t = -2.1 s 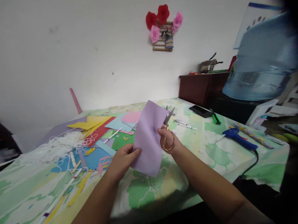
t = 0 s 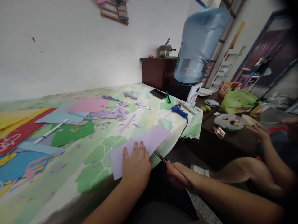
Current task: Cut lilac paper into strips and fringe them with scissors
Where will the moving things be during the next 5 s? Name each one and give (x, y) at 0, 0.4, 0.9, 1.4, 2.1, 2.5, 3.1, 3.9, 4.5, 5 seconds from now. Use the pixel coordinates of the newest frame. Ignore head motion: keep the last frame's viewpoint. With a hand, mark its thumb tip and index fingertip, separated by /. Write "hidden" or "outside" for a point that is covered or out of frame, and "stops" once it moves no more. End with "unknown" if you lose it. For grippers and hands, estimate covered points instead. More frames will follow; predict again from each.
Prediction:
large lilac paper sheet: (142, 144) (142, 143) (151, 141) (152, 149) (147, 152) (148, 152) (148, 151) (149, 148) (150, 147) (146, 146)
gold-handled scissors: (165, 161) (170, 170) (168, 163) (170, 171) (165, 162) (163, 159) (164, 159) (164, 159) (175, 156) (178, 135)
left hand: (149, 161)/(147, 147) (157, 166)/(155, 146) (154, 153)/(157, 139) (150, 146)/(155, 139) stops
right hand: (165, 160)/(172, 177) (171, 167)/(178, 186) (168, 164)/(175, 180) (168, 175)/(176, 185) (165, 161)/(168, 176) (163, 160)/(168, 175) (163, 161)/(169, 176) (162, 161)/(171, 176) (174, 157)/(183, 175) (170, 139)/(173, 143)

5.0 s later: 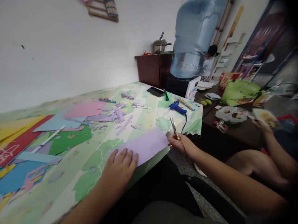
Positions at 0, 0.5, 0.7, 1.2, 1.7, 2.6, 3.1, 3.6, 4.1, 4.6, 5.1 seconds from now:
large lilac paper sheet: (143, 147) (125, 155) (119, 160) (118, 159) (117, 160) (116, 163) (116, 162) (116, 162) (116, 162) (117, 163) (123, 164)
gold-handled scissors: (176, 134) (163, 150) (156, 161) (154, 185) (141, 186) (138, 195) (138, 194) (139, 195) (140, 195) (140, 193) (134, 192)
left hand: (130, 167)/(139, 158) (126, 186)/(129, 188) (137, 177)/(143, 178) (124, 174)/(126, 180) (121, 178)/(122, 186) (126, 182)/(127, 183) (127, 180)/(129, 183) (127, 180)/(128, 181) (126, 180)/(127, 181) (118, 175)/(121, 173) (124, 181)/(128, 179)
right hand: (168, 138)/(171, 142) (152, 160)/(158, 159) (145, 173)/(151, 171) (154, 194)/(164, 200) (141, 197)/(152, 202) (132, 209)/(143, 213) (133, 204)/(146, 209) (133, 206)/(148, 210) (132, 208)/(147, 209) (135, 202)/(147, 212) (130, 198)/(140, 216)

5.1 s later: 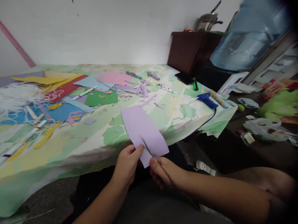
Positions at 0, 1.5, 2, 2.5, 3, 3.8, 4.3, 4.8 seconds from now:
large lilac paper sheet: (143, 133) (143, 129) (145, 128) (147, 121) (149, 106) stops
gold-handled scissors: (152, 156) (149, 157) (151, 159) (152, 150) (157, 126) (164, 99) (164, 93) (125, 98)
small lilac paper strip: hidden hidden hidden (142, 144) (123, 133) (113, 97) (107, 99) (108, 104)
left hand: (144, 145)/(146, 145) (145, 146)/(145, 152) (145, 143)/(147, 149) (146, 138)/(148, 140) (125, 126)/(126, 127) (120, 93)/(119, 96) (114, 93)/(113, 95) (113, 94)/(115, 94)
right hand: (150, 159)/(153, 176) (147, 156)/(147, 174) (145, 161)/(149, 175) (147, 155)/(153, 166) unknown

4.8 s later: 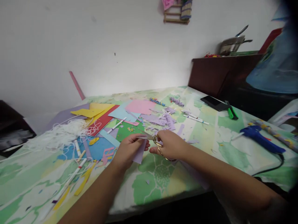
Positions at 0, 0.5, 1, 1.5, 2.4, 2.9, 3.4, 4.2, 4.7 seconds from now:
small lilac paper strip: (140, 150) (146, 151) (144, 148) (144, 149) (144, 149) (145, 149) (145, 147) stops
left hand: (145, 138)/(146, 137) (150, 141)/(151, 142) (148, 141)/(148, 139) (150, 144)/(152, 143) (150, 143)/(150, 144) (151, 142)/(151, 145) (149, 141)/(150, 144) (147, 139)/(148, 142) (150, 141)/(151, 145)
right hand: (150, 151)/(159, 143) (156, 154)/(162, 145) (155, 152)/(163, 146) (155, 156)/(162, 147) (156, 154)/(164, 147) (156, 153)/(165, 148) (156, 153)/(164, 149) (157, 152)/(165, 148) (156, 153)/(164, 151)

